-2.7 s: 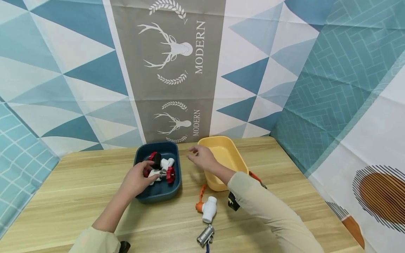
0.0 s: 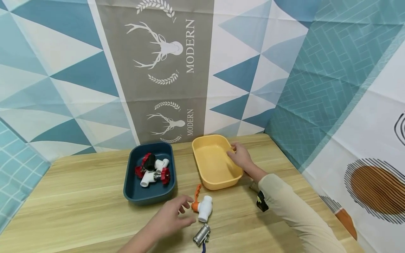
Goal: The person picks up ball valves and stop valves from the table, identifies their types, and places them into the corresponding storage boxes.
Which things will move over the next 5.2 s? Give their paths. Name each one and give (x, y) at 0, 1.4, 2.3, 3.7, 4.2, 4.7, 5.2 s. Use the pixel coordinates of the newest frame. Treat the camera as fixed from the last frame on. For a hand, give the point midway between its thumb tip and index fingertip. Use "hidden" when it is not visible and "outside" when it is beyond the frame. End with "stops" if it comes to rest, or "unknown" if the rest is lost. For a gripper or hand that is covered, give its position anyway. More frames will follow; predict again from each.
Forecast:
silver ball valve with blue lever: (202, 236) (204, 232) (207, 235) (196, 195) (196, 183) (196, 175) (195, 166)
left hand: (191, 213) (207, 235) (208, 242) (198, 197) (196, 185) (196, 176) (195, 168)

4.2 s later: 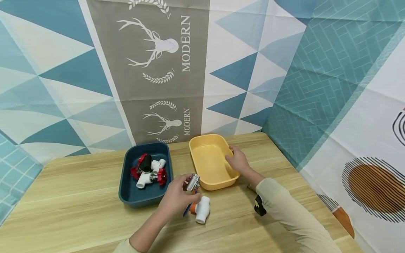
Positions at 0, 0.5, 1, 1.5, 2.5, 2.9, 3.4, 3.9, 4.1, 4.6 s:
silver ball valve with blue lever: (193, 184) (193, 175) (192, 167) (191, 164) (191, 161) (192, 159) (193, 159) stops
left hand: (194, 186) (193, 177) (192, 168) (191, 164) (190, 162) (191, 160) (192, 159) stops

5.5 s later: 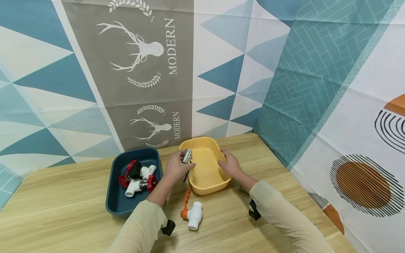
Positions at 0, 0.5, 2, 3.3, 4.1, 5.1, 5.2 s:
silver ball valve with blue lever: (187, 157) (188, 156) (193, 152) (197, 152) (200, 154) (205, 159) (205, 160)
left hand: (186, 158) (187, 156) (193, 152) (196, 153) (200, 156) (201, 166) (201, 167)

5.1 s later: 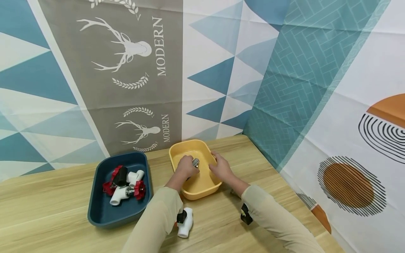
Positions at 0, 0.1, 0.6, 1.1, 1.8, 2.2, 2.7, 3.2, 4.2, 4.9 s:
silver ball valve with blue lever: (196, 162) (196, 163) (196, 165) (189, 179) stops
brass ball valve with red lever: hidden hidden hidden hidden (236, 190) (236, 190) (236, 187) (236, 186) (237, 175) (233, 165)
left hand: (192, 169) (192, 170) (193, 167) (187, 159) (172, 164) (171, 168) (173, 172) stops
right hand: (207, 158) (207, 158) (207, 158) (207, 159) (212, 159) (223, 168) (230, 184) (229, 189) (230, 182) (225, 170)

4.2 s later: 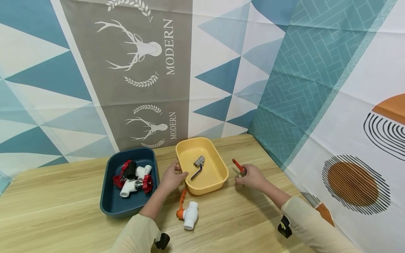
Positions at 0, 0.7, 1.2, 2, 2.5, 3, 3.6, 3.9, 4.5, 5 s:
brass ball valve with red lever: (242, 172) (238, 162) (231, 160) (223, 159) (219, 160) (213, 159) (206, 159) (202, 159) (198, 159) (196, 159)
right hand: (235, 179) (230, 167) (223, 165) (215, 165) (211, 163) (206, 164) (198, 165) (195, 166) (192, 166) (190, 166)

